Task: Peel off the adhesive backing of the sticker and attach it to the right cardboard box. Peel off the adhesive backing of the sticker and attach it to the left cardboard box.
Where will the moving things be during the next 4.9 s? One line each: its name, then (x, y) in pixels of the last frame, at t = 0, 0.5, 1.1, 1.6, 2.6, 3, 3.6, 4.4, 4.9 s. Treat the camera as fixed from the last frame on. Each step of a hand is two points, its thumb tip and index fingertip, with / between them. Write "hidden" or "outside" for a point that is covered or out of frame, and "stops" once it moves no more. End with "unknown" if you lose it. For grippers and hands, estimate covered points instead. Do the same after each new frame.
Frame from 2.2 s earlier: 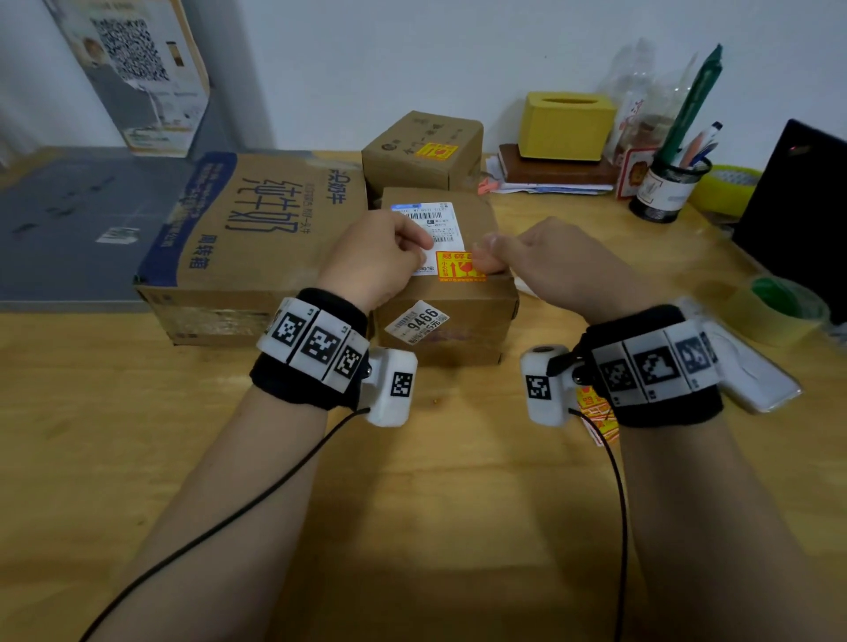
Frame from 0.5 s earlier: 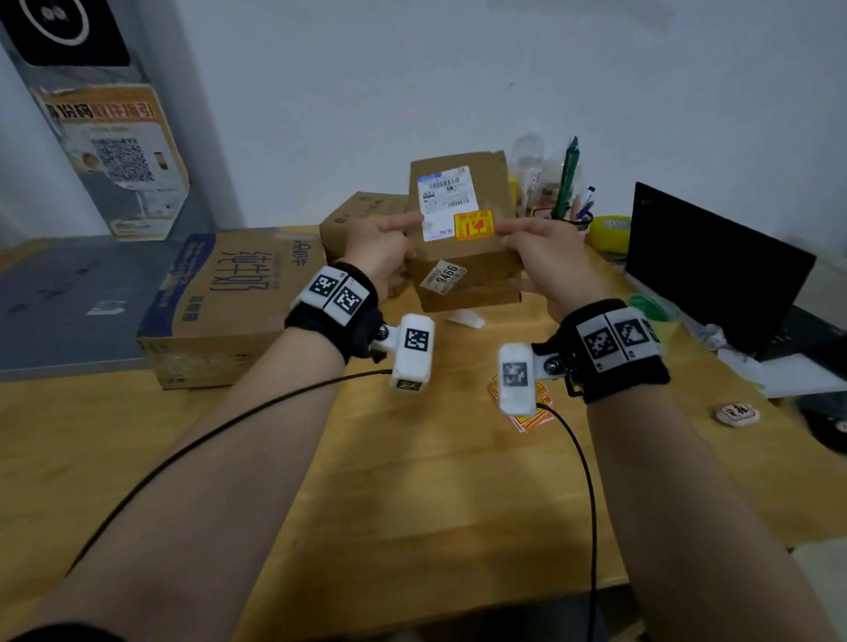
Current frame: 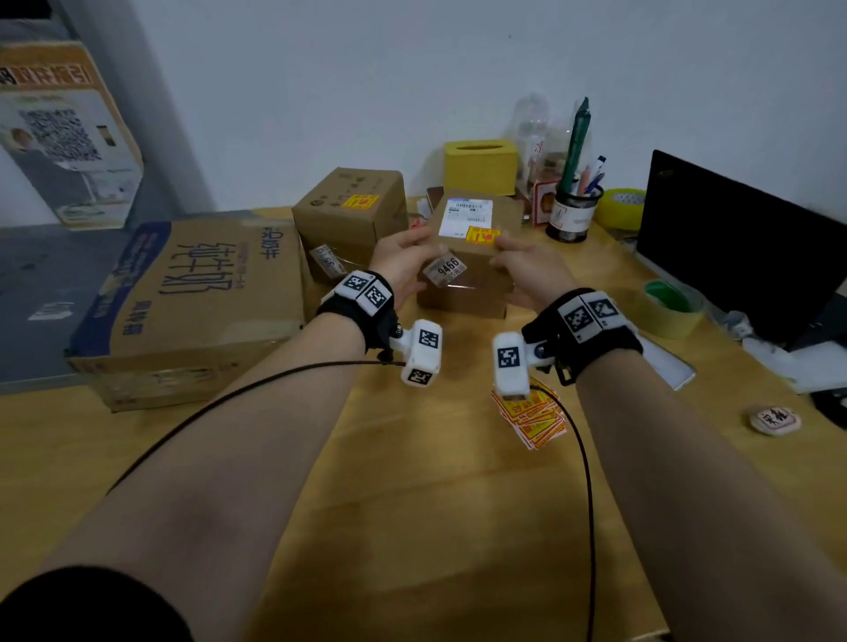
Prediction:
large cardboard milk box with blue print: (196, 304) (196, 304) (202, 299) (327, 368) (350, 344) stops
yellow and red fragile sticker: hidden hidden hidden hidden (519, 395) (521, 386) (523, 354) (415, 271) (357, 240)
left hand: (450, 252)/(438, 234) (327, 245)/(338, 211) (194, 333)/(168, 316) (300, 335)/(281, 327) (480, 299)/(471, 331) (483, 307)/(482, 343) (481, 307)/(483, 347) (396, 263)/(400, 260) (358, 234)/(352, 225)
right hand: (490, 260)/(487, 240) (443, 269)/(441, 266) (266, 322)/(283, 321) (391, 374)/(396, 379) (510, 406)/(545, 396) (521, 398)/(545, 379) (548, 350)/(552, 355) (438, 247)/(431, 253) (383, 233)/(381, 244)

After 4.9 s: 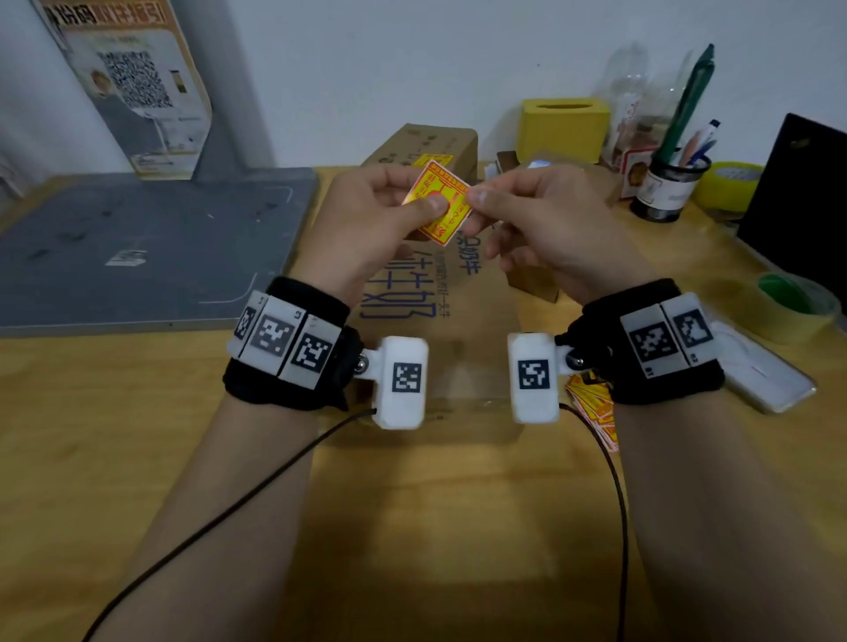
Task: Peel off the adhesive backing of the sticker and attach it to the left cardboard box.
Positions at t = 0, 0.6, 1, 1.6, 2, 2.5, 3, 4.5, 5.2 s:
yellow and red fragile sticker: (439, 203) (436, 176) (457, 173) (456, 175) (459, 179) (464, 180) (466, 182) (442, 191) (460, 238)
white sticker backing paper: hidden hidden hidden hidden hidden hidden hidden (503, 199) (558, 363)
left hand: (443, 195)/(436, 185) (420, 181)/(402, 153) (442, 159)/(470, 156) (445, 178)/(461, 167) (448, 180)/(464, 167) (453, 182)/(466, 169) (458, 177)/(467, 173) (401, 179)/(407, 158) (439, 198)/(456, 183)
right hand: (471, 196)/(467, 209) (469, 184)/(476, 198) (462, 170)/(465, 176) (466, 182)/(458, 188) (471, 173)/(462, 193) (475, 180)/(467, 197) (474, 182)/(468, 199) (547, 188)/(545, 206) (579, 224)/(578, 246)

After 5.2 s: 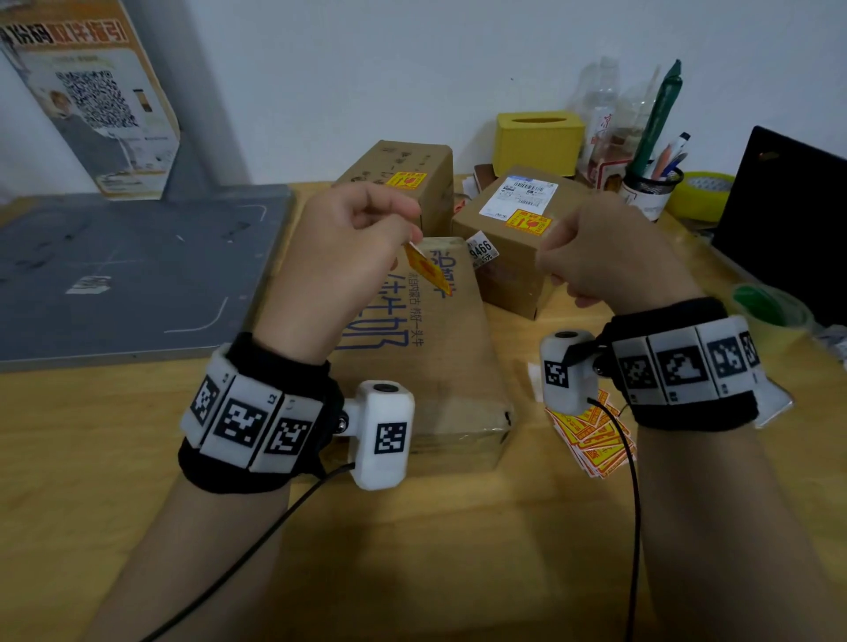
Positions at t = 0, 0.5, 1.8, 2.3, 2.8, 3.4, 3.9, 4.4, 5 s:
yellow and red fragile sticker: (427, 266) (422, 283) (444, 344) (446, 378) (440, 378) (440, 377) (439, 378) (439, 377) (434, 388)
left hand: (405, 227)/(421, 212) (360, 236)/(377, 229) (420, 329)/(425, 336) (434, 369)/(423, 374) (428, 367)/(417, 367) (430, 376)/(414, 370) (435, 384)/(415, 376) (440, 397)/(410, 352) (415, 393)/(403, 357)
right hand: (551, 246)/(551, 267) (444, 261)/(462, 319) (464, 326)/(466, 338) (452, 357)/(466, 376) (448, 364)/(461, 376) (442, 372)/(462, 375) (445, 390)/(467, 383) (442, 392)/(459, 381) (426, 395)/(417, 414)

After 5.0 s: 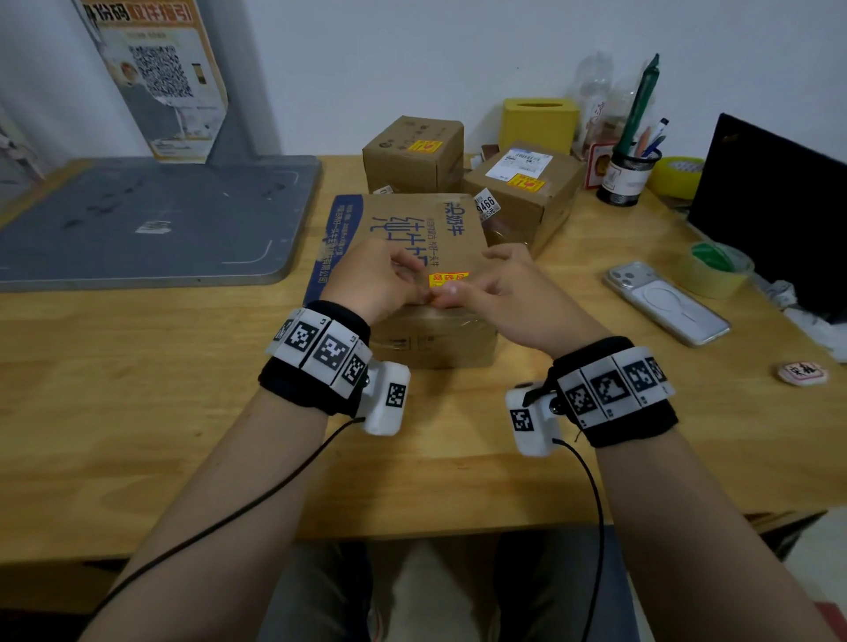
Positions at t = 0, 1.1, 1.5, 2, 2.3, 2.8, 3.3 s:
left hand: (433, 294)/(425, 270) (425, 282)/(431, 273) (426, 282)/(433, 275) (453, 293)/(450, 283) (455, 294)/(454, 278) (436, 299)/(436, 282) (418, 330)/(399, 268)
right hand: (444, 283)/(436, 302) (442, 293)/(461, 326) (451, 287)/(470, 321) (466, 283)/(465, 293) (461, 289)/(455, 288) (458, 299)/(461, 283) (447, 302)/(473, 305)

